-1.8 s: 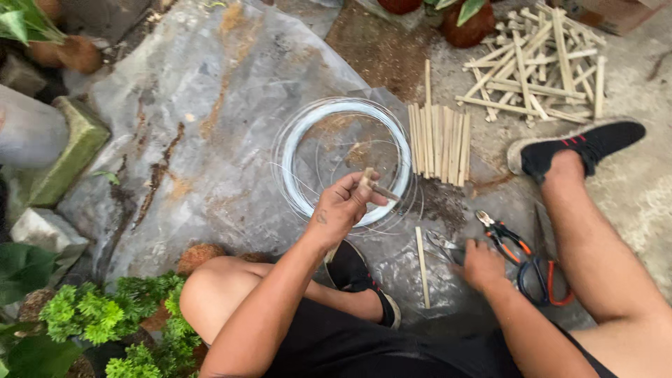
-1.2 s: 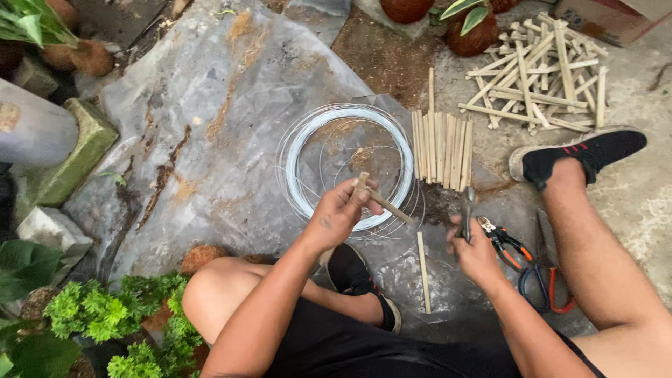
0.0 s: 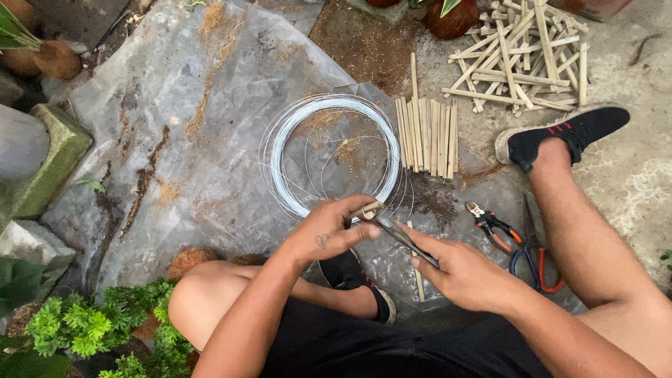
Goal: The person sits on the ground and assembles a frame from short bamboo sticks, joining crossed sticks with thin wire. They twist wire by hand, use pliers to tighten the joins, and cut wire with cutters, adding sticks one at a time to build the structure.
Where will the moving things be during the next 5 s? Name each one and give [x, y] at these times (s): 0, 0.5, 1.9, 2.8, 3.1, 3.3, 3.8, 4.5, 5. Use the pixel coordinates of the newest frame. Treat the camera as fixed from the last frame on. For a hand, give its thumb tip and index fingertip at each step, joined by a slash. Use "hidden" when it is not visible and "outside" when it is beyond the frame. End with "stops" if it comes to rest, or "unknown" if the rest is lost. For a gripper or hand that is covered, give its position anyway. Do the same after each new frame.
pair of bamboo sticks wired together: [369, 212] [376, 234] [376, 206] [372, 191] [385, 193] [378, 195] [373, 190] [384, 193] [383, 189]
silver metal pliers: [404, 239] [407, 254] [414, 249] [391, 234] [392, 244] [398, 235] [393, 224] [393, 261] [401, 228]
left hand: [376, 230]/[376, 205] [387, 263]/[387, 239] [379, 250]/[382, 211] [369, 218]/[381, 192] [365, 206]/[387, 197] [354, 184]/[384, 189] [365, 208]/[379, 187] [380, 223]/[388, 191] [365, 205]/[386, 192]
right hand: [412, 265]/[398, 223] [431, 280]/[419, 242] [414, 274]/[411, 248] [397, 260]/[399, 255] [401, 263]/[378, 264] [397, 259]/[391, 236] [409, 251]/[403, 201] [408, 267]/[385, 277] [411, 257]/[412, 210]

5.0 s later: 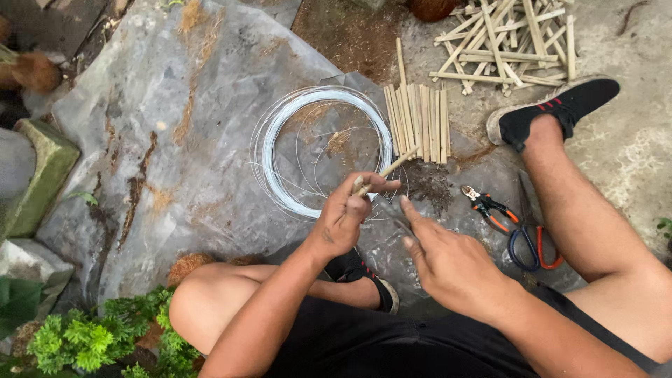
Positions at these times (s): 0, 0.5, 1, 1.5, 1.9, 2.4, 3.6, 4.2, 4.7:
pair of bamboo sticks wired together: [376, 180] [369, 179] [377, 185] [367, 174] [362, 176] [366, 177] [364, 170] [349, 149] [352, 144]
silver metal pliers: [397, 217] [389, 213] [394, 248] [389, 218] [384, 213] [387, 227] [376, 210] [384, 186] [398, 181]
left hand: [358, 197]/[379, 182] [361, 205]/[374, 177] [364, 216]/[380, 180] [360, 209]/[371, 174] [365, 212]/[366, 172] [360, 210]/[369, 177] [347, 190]/[362, 174] [344, 165]/[345, 149] [335, 155]/[344, 144]
right hand: [409, 245]/[407, 199] [410, 243]/[405, 194] [400, 255]/[382, 270] [406, 247]/[404, 194] [409, 237]/[401, 194] [389, 249]/[390, 244] [401, 236]/[395, 193] [403, 213]/[399, 182] [409, 207]/[404, 179]

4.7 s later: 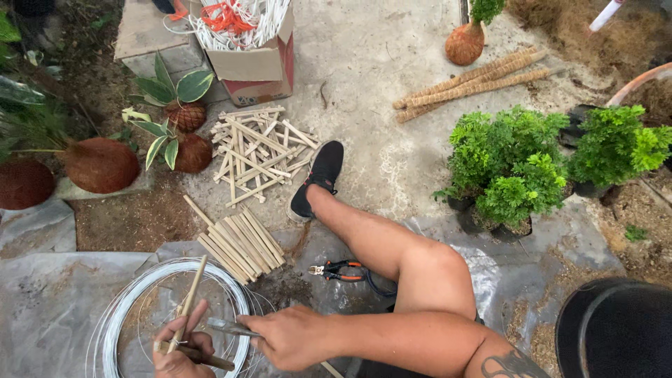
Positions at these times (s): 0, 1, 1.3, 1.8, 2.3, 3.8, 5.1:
pair of bamboo sticks wired together: [185, 318] [224, 282] [230, 283] [214, 298] [209, 282] [218, 291] [189, 352]
silver metal pliers: [234, 329] [254, 297] [245, 304] [246, 301] [235, 322] [247, 318] [218, 370]
left hand: [166, 349]/[182, 321] [193, 311]/[229, 272] [201, 314]/[235, 276] [220, 300]/[221, 279] [204, 311]/[211, 308] [208, 311]/[218, 294] [154, 372]/[199, 333]
right hand: [256, 346]/[242, 318] [301, 301]/[270, 264] [292, 310]/[261, 272] [291, 303]/[264, 271] [248, 336]/[264, 332] [260, 335]/[274, 331] [256, 371]/[250, 344]

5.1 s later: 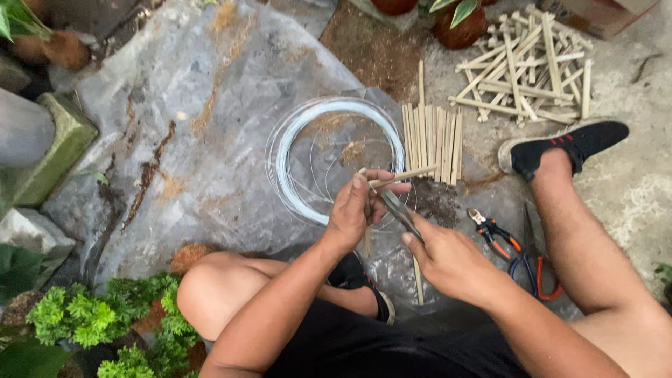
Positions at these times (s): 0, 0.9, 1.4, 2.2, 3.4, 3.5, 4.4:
pair of bamboo sticks wired together: [380, 183] [393, 185] [349, 184] [360, 188] [361, 178] [360, 180] [366, 180]
silver metal pliers: [400, 214] [409, 229] [455, 242] [453, 258] [458, 254] stops
orange and black wire cutters: [491, 230] [491, 230] [491, 230] [491, 230] [396, 236] [385, 236] [384, 229]
left hand: [358, 174]/[390, 176] [374, 185]/[398, 181] [318, 167]/[352, 160] [338, 183]/[355, 159] [346, 191]/[357, 160] [347, 192]/[358, 160] [359, 198]/[366, 165]
right hand: [406, 239]/[407, 217] [410, 240]/[399, 252] [446, 250]/[462, 245] [443, 252]/[465, 244] [389, 263]/[381, 245] [380, 263]/[373, 248] [379, 256]/[378, 232]

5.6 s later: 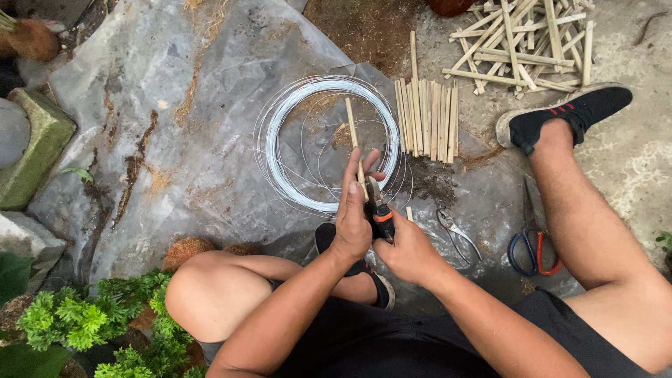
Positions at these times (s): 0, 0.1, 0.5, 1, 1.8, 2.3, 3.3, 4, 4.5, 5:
pair of bamboo sticks wired together: [358, 163] [359, 164] [358, 163] [359, 164] [364, 194] [384, 190] [390, 212] [391, 233] [386, 233] [383, 243]
orange and black wire cutters: [381, 214] [382, 214] [383, 213] [385, 216] [438, 189] [433, 198] [422, 221] [427, 227] [437, 227] [420, 229]
left hand: [353, 184]/[357, 149] [352, 184]/[358, 150] [354, 183]/[358, 150] [357, 185]/[356, 155] [340, 160]/[376, 181] [389, 198]/[390, 199] [389, 211]/[380, 215] [391, 228]/[383, 228] [385, 229]/[374, 229] [382, 237]/[375, 233]
right hand: [377, 240]/[373, 210] [379, 241]/[373, 210] [377, 244]/[370, 221] [376, 243]/[372, 237] [422, 214]/[431, 186] [424, 222]/[430, 200] [413, 242]/[417, 216] [433, 246]/[442, 210] [432, 240]/[445, 202] [436, 256]/[430, 209]

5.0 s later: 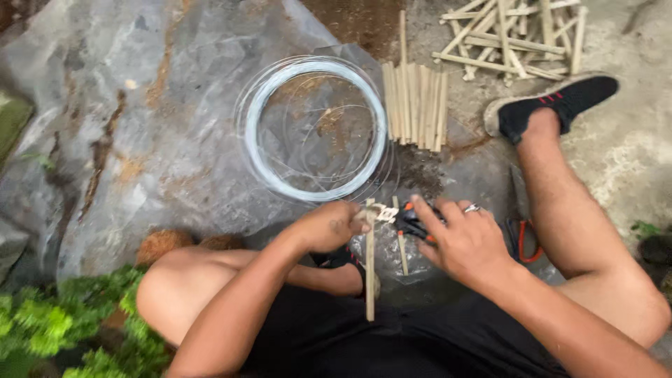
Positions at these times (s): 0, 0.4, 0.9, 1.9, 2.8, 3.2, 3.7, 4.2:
pair of bamboo sticks wired together: [370, 233] [375, 232] [378, 232] [320, 169] [351, 166] [341, 229] [339, 239] [332, 238]
orange and black wire cutters: [407, 220] [410, 224] [414, 218] [474, 194] stops
single bamboo stick: [401, 239] [401, 239] [401, 239] [401, 239] [445, 182] [392, 203] [400, 189] [387, 206]
left hand: [368, 228]/[361, 223] [370, 224]/[364, 218] [372, 226]/[362, 223] [306, 148]/[312, 147] [324, 169]/[347, 137] [355, 178]/[364, 155] [362, 181]/[371, 161] [366, 168]/[370, 164]
right hand: [422, 247]/[418, 200] [425, 242]/[422, 200] [430, 243]/[424, 202] [458, 193]/[485, 177] [434, 187]/[425, 188] [409, 226]/[406, 217] [410, 208]/[399, 212] [397, 212]/[386, 219]

